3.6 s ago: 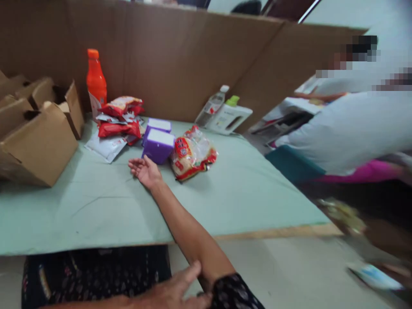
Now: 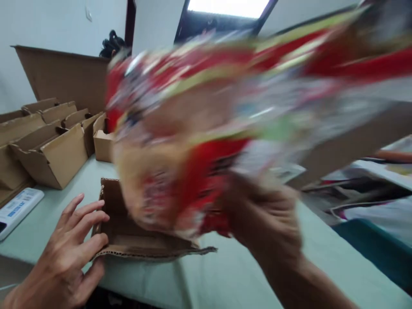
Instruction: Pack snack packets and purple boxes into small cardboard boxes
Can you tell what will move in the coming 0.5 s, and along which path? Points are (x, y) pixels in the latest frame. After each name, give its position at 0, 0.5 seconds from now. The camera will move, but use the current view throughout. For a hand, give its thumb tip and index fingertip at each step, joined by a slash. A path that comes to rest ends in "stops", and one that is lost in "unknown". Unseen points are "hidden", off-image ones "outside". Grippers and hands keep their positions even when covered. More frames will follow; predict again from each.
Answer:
small taped cardboard box: (138, 233) (161, 236)
large red and clear cracker bag: (194, 216) (140, 231)

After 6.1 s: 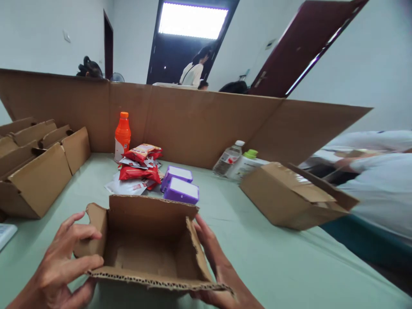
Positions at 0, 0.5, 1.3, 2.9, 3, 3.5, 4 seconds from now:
small taped cardboard box: (148, 243) (141, 250) (124, 266) (148, 247) (147, 265) (142, 251) (161, 260)
purple tissue pack: (178, 176) (178, 176) (178, 176) hidden (173, 221) (169, 234) (170, 236)
purple tissue pack: (182, 192) (182, 193) (141, 243) (132, 239) stops
right hand: (202, 302)/(194, 217) (185, 199)/(186, 183) (157, 251)/(156, 243) unknown

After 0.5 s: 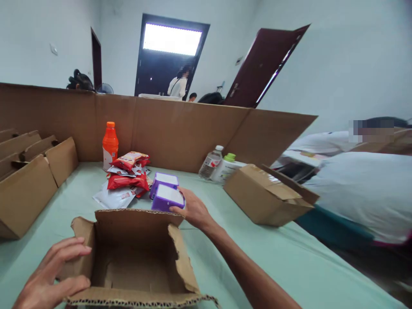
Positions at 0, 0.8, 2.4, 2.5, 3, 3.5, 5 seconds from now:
small taped cardboard box: (84, 276) hidden (89, 252) hidden (83, 287) (122, 297) (183, 238)
purple tissue pack: (165, 181) (165, 181) hidden (153, 230) (155, 243) (154, 245) hidden
purple tissue pack: (169, 199) (126, 255) (117, 251) (117, 251) (117, 251) (117, 251) hidden
right hand: (172, 205)/(173, 189) (142, 262)/(141, 254) unknown

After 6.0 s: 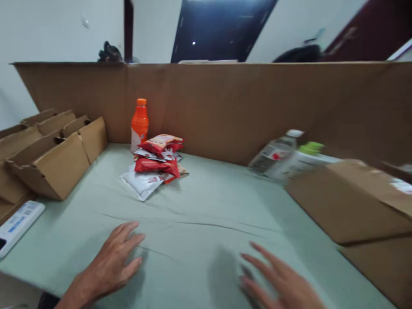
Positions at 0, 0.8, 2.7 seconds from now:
small open cardboard box: (55, 166) (62, 190) (146, 236)
red snack packet: (161, 143) (161, 143) (188, 122)
left hand: (129, 258)/(141, 239) (37, 206)/(43, 197) (109, 259)/(102, 206)
right hand: (238, 272)/(230, 253) (146, 255)/(141, 235) (195, 128)/(191, 125)

